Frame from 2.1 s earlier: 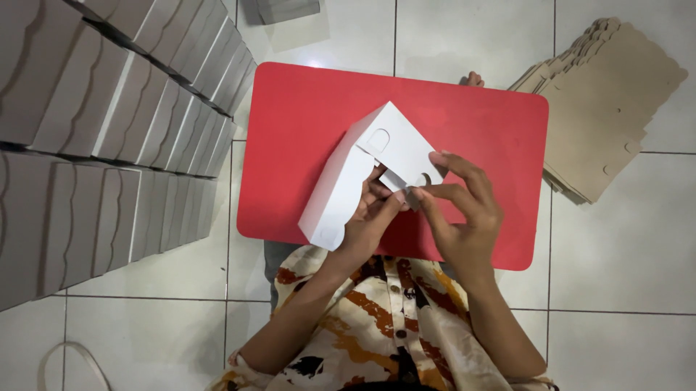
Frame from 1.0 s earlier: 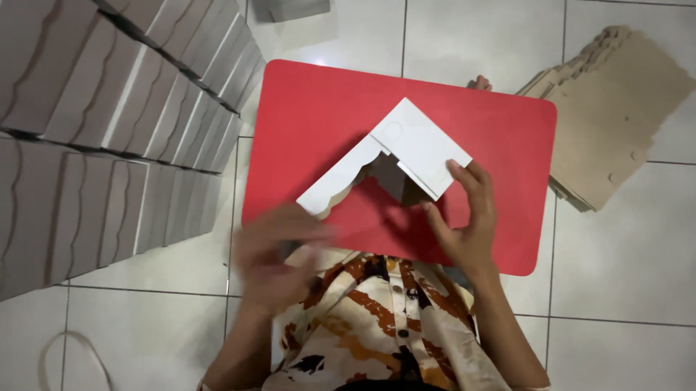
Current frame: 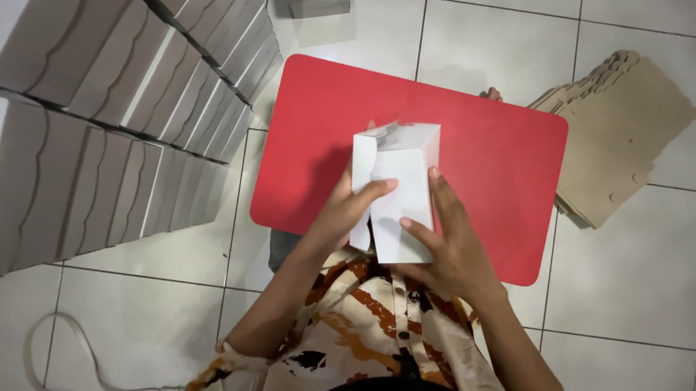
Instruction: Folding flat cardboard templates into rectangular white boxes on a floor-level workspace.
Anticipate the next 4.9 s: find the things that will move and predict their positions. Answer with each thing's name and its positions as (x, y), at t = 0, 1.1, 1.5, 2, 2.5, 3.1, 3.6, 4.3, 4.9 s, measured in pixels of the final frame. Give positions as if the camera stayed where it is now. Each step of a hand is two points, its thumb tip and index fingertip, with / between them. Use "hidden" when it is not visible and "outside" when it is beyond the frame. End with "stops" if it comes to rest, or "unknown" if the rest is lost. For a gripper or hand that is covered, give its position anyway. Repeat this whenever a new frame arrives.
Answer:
white cardboard box: (396, 193) (421, 162) (421, 164) (418, 156) (415, 163) (421, 174) (428, 143) outside outside
left hand: (404, 181)/(376, 138) (400, 218)/(387, 133) (392, 230)/(382, 145) (409, 228)/(389, 155) (408, 227)/(441, 204) (390, 183)/(375, 150) (390, 135)/(376, 104) outside outside
right hand: (383, 264)/(396, 218) (416, 221)/(432, 190) (416, 219)/(429, 194) (416, 210)/(426, 190) (506, 200)/(514, 180) (466, 163)/(470, 140) (469, 119)/(470, 103) outside outside

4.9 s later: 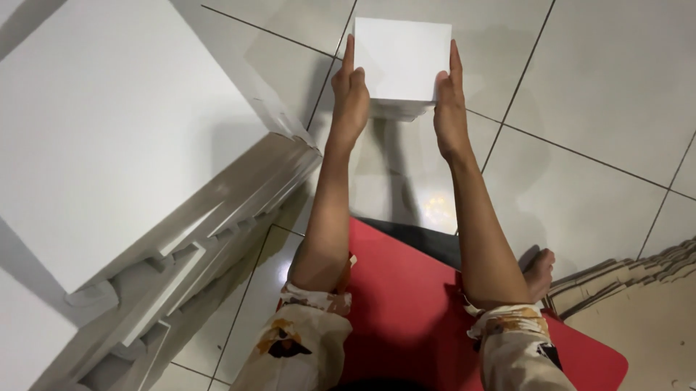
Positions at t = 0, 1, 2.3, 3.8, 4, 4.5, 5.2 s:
cardboard box template, brown inside and white outside: (647, 337) (647, 337) (651, 332) outside (476, 385) (462, 388) outside
left hand: (354, 73)/(349, 33) (359, 66)/(347, 36) (565, 313)/(588, 315) outside outside outside outside
right hand: (443, 69)/(453, 41) (446, 72)/(473, 48) outside/(612, 384) outside outside outside outside

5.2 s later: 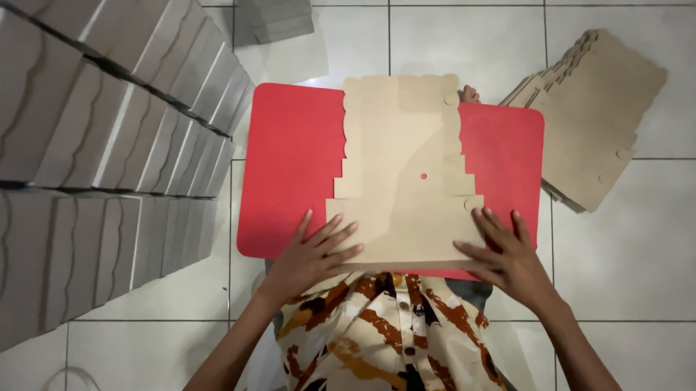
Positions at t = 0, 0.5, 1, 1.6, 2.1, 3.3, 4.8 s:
cardboard box template, brown inside and white outside: (402, 179) (402, 201) (397, 191) (395, 174) (395, 175) (389, 180) (379, 154)
left hand: (342, 266)/(363, 246) (350, 247)/(315, 206) (347, 214)/(348, 198) (355, 173)/(352, 165) (372, 196)/(357, 179) (357, 249)/(364, 234) (391, 173)/(390, 138)
right hand: (462, 270)/(455, 245) (484, 240)/(513, 206) (469, 204)/(474, 186) (453, 152)/(475, 149) (456, 172)/(474, 157) (460, 237)/(460, 220) (382, 111)/(402, 82)

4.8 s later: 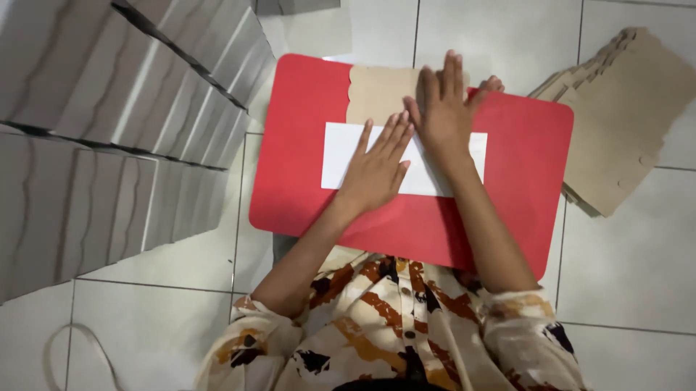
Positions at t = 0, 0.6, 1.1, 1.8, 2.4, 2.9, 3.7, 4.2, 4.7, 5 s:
cardboard box template, brown inside and white outside: (400, 139) (404, 142) (406, 142) (421, 136) (420, 151) (407, 151) (401, 146) (395, 144) (410, 148) (407, 158)
left hand: (410, 159)/(413, 123) (403, 137)/(407, 97) (408, 124)/(405, 88) (391, 81)/(413, 73) (481, 211)/(477, 170) (455, 188)/(443, 194) (452, 200)/(464, 186) (445, 194)/(448, 181) (397, 198)/(406, 175) (368, 293)/(383, 251)
right hand: (407, 95)/(431, 67) (418, 124)/(419, 97) (432, 121)/(454, 86) (507, 119)/(529, 89) (527, 168)/(538, 184) (494, 184)/(500, 193) (459, 198)/(464, 205) (440, 202)/(479, 181) (484, 171)/(509, 148) (474, 188)/(516, 164)

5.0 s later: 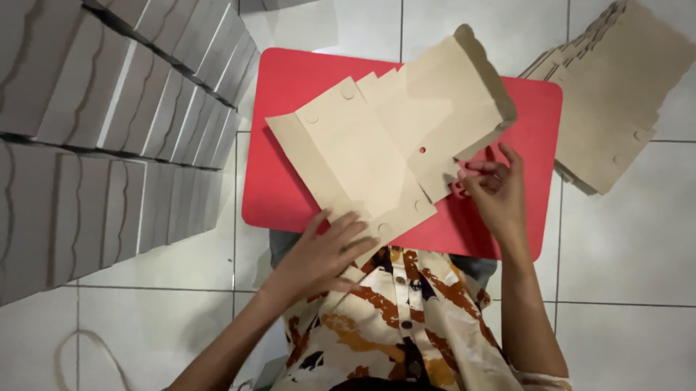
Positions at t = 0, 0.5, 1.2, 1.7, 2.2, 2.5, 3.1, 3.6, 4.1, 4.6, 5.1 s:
cardboard box template, brown inside and white outside: (394, 147) (394, 149) (391, 140) (390, 133) (358, 126) (346, 125) (353, 128) (349, 151) (358, 147) (352, 172) (357, 172)
left hand: (361, 283)/(374, 241) (346, 242)/(342, 239) (350, 242)/(386, 227) (379, 203)/(376, 187) (417, 187)/(385, 173) (400, 180)/(379, 187) (417, 189)/(395, 169) (419, 186)/(396, 166) (418, 199)/(401, 161) (403, 204)/(403, 183) (410, 203)/(407, 194)
right hand: (462, 174)/(504, 147) (457, 184)/(491, 155) (400, 202)/(467, 159) (451, 170)/(489, 158) (405, 193)/(417, 182) (400, 191)/(426, 184) (430, 197)/(443, 202) (429, 176)/(436, 185) (411, 189)/(424, 167) (404, 205)/(438, 160) (433, 192)/(441, 191)

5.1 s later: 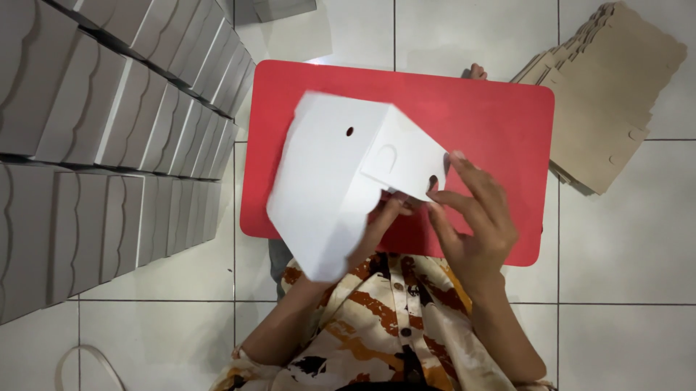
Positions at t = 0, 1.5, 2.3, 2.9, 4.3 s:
cardboard box template, brown inside and white outside: (350, 179) (367, 153) (371, 146) (369, 143) (361, 145)
left hand: (404, 208)/(402, 199) (374, 169)/(363, 136) (384, 167)/(379, 172) (389, 204)/(378, 202) (398, 197)/(400, 184)
right hand: (426, 197)/(433, 195) (400, 246)/(456, 161) (451, 196)/(473, 150) (439, 191)/(454, 156) (408, 189)/(416, 201)

